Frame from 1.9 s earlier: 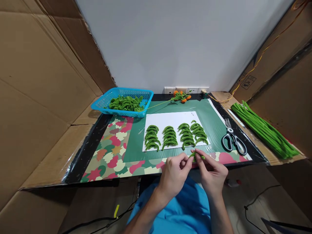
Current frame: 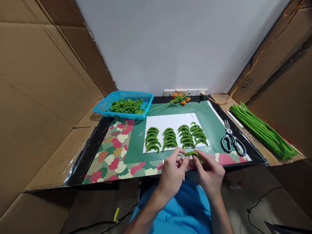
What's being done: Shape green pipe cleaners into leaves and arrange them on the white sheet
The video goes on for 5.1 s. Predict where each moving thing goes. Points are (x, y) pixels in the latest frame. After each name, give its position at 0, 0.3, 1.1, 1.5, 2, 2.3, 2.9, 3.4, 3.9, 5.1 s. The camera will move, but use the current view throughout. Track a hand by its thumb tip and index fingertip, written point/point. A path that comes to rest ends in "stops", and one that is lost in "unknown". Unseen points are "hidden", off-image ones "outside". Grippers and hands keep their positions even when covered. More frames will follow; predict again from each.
green pipe cleaner leaf: (193, 154) (192, 155) (192, 158) (194, 160) (194, 157) (197, 157) (196, 157) (196, 159) (194, 158) (206, 149)
left hand: (189, 155)/(187, 158) (185, 158)/(187, 157) (186, 158)/(188, 157) (189, 159)/(189, 158) (193, 162)/(189, 160) (191, 157)/(189, 162) (190, 159)/(189, 161) (190, 162)/(190, 162) (190, 160)/(190, 161) (198, 154)/(197, 155)
right hand: (195, 157)/(194, 151) (195, 159)/(193, 151) (199, 160)/(198, 155) (198, 161)/(199, 156) (195, 160)/(196, 155) (195, 160)/(196, 155) (195, 158)/(192, 152) (196, 159)/(191, 156) (195, 159)/(191, 155) (203, 153)/(206, 147)

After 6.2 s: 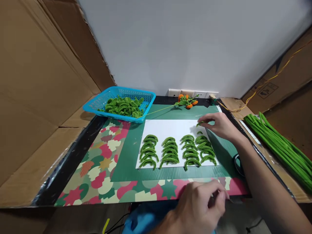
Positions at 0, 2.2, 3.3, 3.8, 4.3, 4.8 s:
green pipe cleaner leaf: (199, 124) (196, 128) (199, 134) stops
right hand: (201, 124)/(199, 124) (201, 125)/(196, 126) (202, 128)/(196, 132) (258, 119)/(255, 119) (262, 125)/(264, 127) (278, 122)/(278, 122)

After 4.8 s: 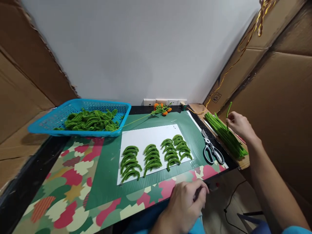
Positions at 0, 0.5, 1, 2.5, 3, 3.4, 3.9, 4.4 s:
long green pipe cleaner: (227, 120) (222, 122) (256, 118) (226, 178) (207, 195) (193, 228) outside (194, 230)
left hand: (207, 191)/(209, 198) (189, 181)/(192, 184) (194, 186)/(194, 192) (172, 177)/(171, 171) (169, 179)/(169, 173) (177, 180)/(178, 174) (181, 183)/(180, 178) (181, 182)/(179, 183)
right hand: (227, 120)/(227, 120) (225, 126)/(223, 126) (254, 118)/(254, 114) (242, 183)/(241, 179) (213, 188)/(214, 177) (191, 198)/(184, 190) (187, 202)/(177, 196) (186, 203)/(175, 195)

